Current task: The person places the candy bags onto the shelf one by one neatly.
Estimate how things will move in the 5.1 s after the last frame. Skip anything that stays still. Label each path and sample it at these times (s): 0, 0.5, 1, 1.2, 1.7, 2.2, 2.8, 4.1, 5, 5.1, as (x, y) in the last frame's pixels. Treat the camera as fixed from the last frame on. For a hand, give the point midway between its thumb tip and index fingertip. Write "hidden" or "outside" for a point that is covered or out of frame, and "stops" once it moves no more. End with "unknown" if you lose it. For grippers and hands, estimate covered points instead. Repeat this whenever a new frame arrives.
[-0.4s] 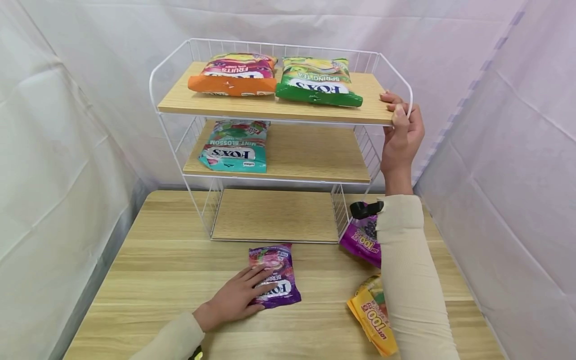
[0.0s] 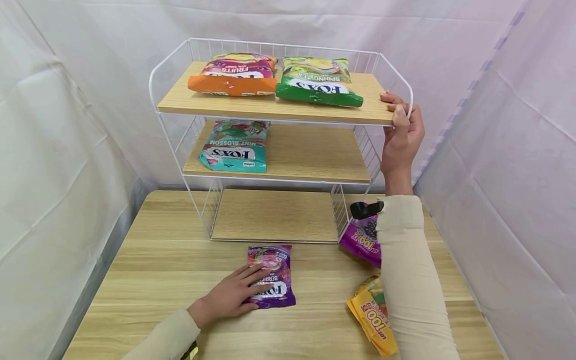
purple Fox's Berries candy bag: (270, 276) (268, 277) (267, 277) (268, 277) (269, 277) (268, 277) (269, 277) (274, 277) (281, 271) (283, 269)
left hand: (265, 299) (261, 290) (258, 280) (259, 281) (257, 268) (253, 266) (258, 270) (261, 265) (267, 258) (268, 256)

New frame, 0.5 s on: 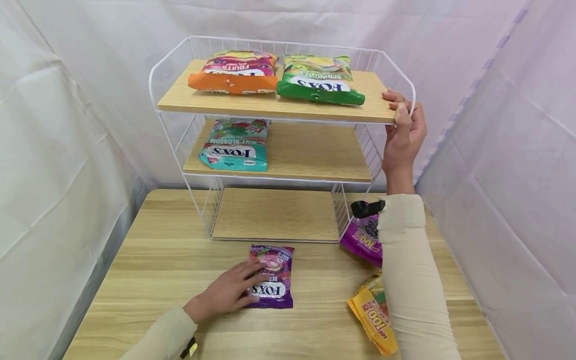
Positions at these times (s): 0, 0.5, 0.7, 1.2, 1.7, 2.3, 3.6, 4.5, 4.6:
purple Fox's Berries candy bag: (269, 276) (268, 277) (269, 276) (269, 276) (269, 276) (270, 276) (274, 276) (282, 270) (284, 268)
left hand: (262, 290) (259, 279) (259, 280) (258, 268) (253, 265) (259, 269) (262, 264) (268, 257) (269, 255)

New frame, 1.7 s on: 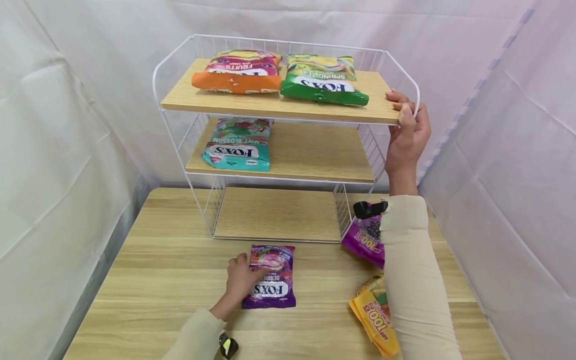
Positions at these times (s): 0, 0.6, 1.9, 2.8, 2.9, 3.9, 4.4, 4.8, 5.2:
purple Fox's Berries candy bag: (270, 276) (271, 276) (275, 276) (283, 270) (285, 268) (294, 234) (300, 221) (305, 213) (306, 199)
left hand: (255, 265) (260, 268) (263, 264) (269, 257) (270, 255) (275, 224) (279, 210) (284, 199) (285, 184)

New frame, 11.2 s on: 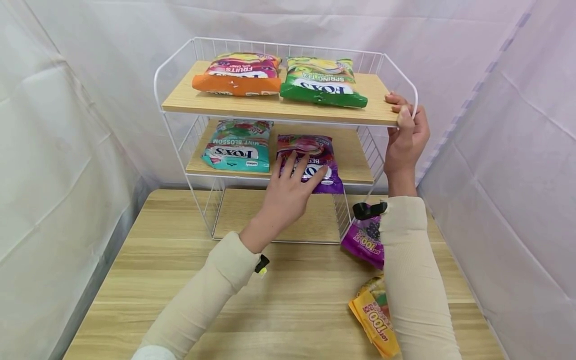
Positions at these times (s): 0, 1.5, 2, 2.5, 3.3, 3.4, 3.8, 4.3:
purple Fox's Berries candy bag: (307, 164) (306, 156) (305, 152) stops
left hand: (318, 179) (318, 183) (317, 180) (316, 177) (316, 180) (315, 179) (297, 167) (192, 125)

